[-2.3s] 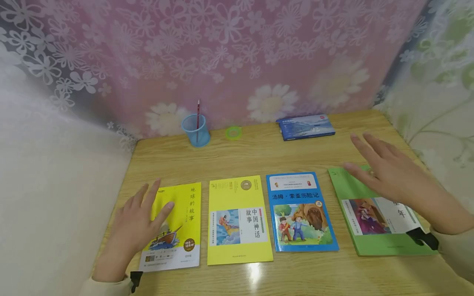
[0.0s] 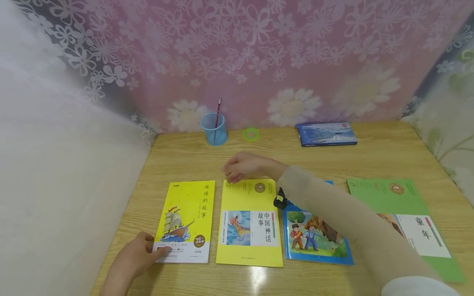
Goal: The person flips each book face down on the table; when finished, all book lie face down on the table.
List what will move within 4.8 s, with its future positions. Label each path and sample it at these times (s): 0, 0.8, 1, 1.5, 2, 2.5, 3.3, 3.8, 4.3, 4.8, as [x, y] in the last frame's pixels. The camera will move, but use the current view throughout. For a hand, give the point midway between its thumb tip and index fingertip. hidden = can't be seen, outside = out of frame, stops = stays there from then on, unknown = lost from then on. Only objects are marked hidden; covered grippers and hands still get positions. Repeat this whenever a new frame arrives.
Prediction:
yellow book with sailing ship cover and white bottom band: [186, 220] [185, 220] [186, 220] [183, 219] [178, 210] [175, 204] [166, 206] [189, 208] [194, 216] [196, 220]
left hand: [168, 245] [166, 250] [166, 251] [159, 245] [152, 237] [141, 233] [139, 234] [155, 243] [168, 256] [179, 265]
right hand: [228, 171] [215, 181] [214, 182] [217, 183] [216, 178] [216, 177] [211, 164] [215, 173] [216, 179] [216, 182]

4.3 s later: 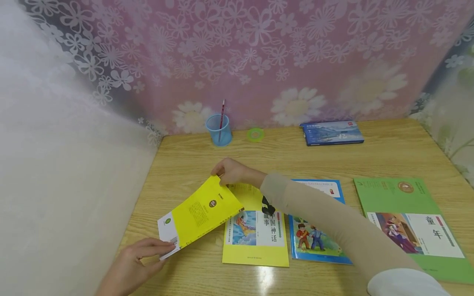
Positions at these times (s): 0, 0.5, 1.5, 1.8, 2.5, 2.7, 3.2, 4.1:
yellow book with sailing ship cover and white bottom band: [199, 216] [201, 220] [204, 224] [203, 224] [201, 226] [200, 226] [195, 224] [188, 223]
left hand: [175, 255] [186, 264] [184, 235] [182, 225] [181, 224] [178, 226] [178, 232] [177, 235]
right hand: [221, 180] [221, 182] [225, 196] [234, 213] [238, 216] [236, 212] [231, 207] [215, 200]

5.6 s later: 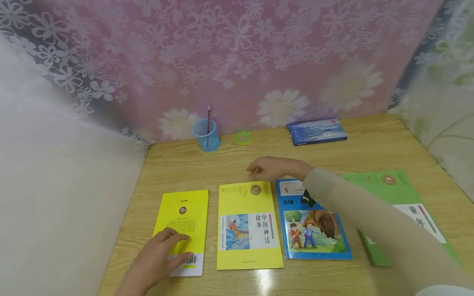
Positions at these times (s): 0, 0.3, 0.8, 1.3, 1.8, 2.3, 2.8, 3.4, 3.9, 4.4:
yellow Chinese mythology book: [248, 224] [248, 224] [248, 224] [249, 225] [245, 222] [242, 216] [235, 208] [226, 195] [228, 204] [243, 216]
left hand: [197, 248] [210, 250] [226, 262] [227, 264] [224, 253] [218, 247] [206, 232] [195, 226] [203, 234] [216, 249]
right hand: [252, 174] [264, 171] [271, 182] [272, 182] [272, 185] [270, 184] [272, 182] [269, 169] [269, 163] [265, 176]

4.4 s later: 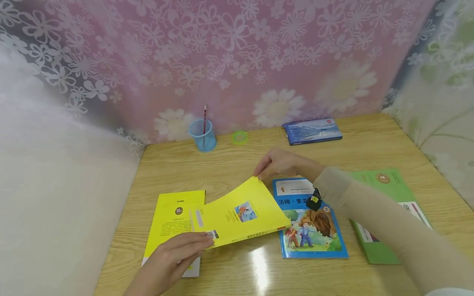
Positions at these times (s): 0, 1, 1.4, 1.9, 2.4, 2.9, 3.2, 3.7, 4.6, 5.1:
yellow Chinese mythology book: [240, 216] [243, 225] [244, 227] [243, 226] [243, 226] [243, 226] [241, 227] stops
left hand: [213, 249] [235, 274] [236, 270] [222, 240] [217, 229] [216, 236] [216, 242] [219, 253] [226, 252] [234, 247]
right hand: [262, 176] [255, 178] [255, 181] [265, 195] [284, 217] [281, 208] [279, 201] [269, 203] [258, 199] [273, 194]

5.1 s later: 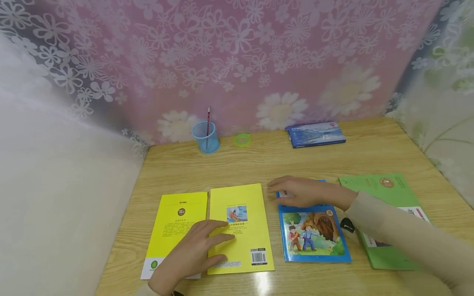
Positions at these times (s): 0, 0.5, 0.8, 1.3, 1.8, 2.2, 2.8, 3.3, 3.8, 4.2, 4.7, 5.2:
blue Tom Sawyer book: [311, 220] [311, 220] [311, 220] [311, 220] [308, 217] [308, 217] [304, 207] [302, 192] [300, 182] [305, 186] [313, 199] [307, 212]
left hand: [236, 249] [262, 243] [281, 248] [290, 254] [287, 249] [288, 234] [284, 224] [276, 213] [275, 209] [277, 214] [285, 230] [295, 249]
right hand: [276, 196] [312, 182] [323, 180] [323, 184] [325, 188] [326, 188] [330, 180] [337, 170] [342, 158] [340, 157] [334, 165] [328, 178]

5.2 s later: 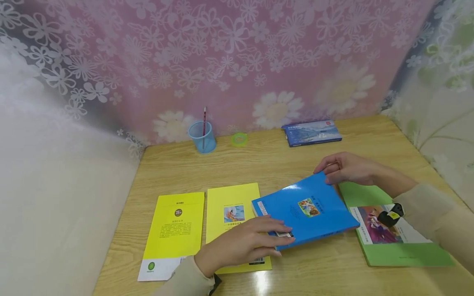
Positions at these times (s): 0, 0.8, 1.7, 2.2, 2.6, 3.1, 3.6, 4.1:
blue Tom Sawyer book: [304, 211] [300, 218] [300, 224] [300, 225] [300, 224] [300, 223] stops
left hand: [291, 248] [295, 255] [293, 264] [275, 226] [272, 220] [273, 227] [277, 238] [283, 248]
right hand: [324, 177] [316, 182] [310, 184] [322, 202] [333, 221] [333, 210] [325, 200] [315, 200]

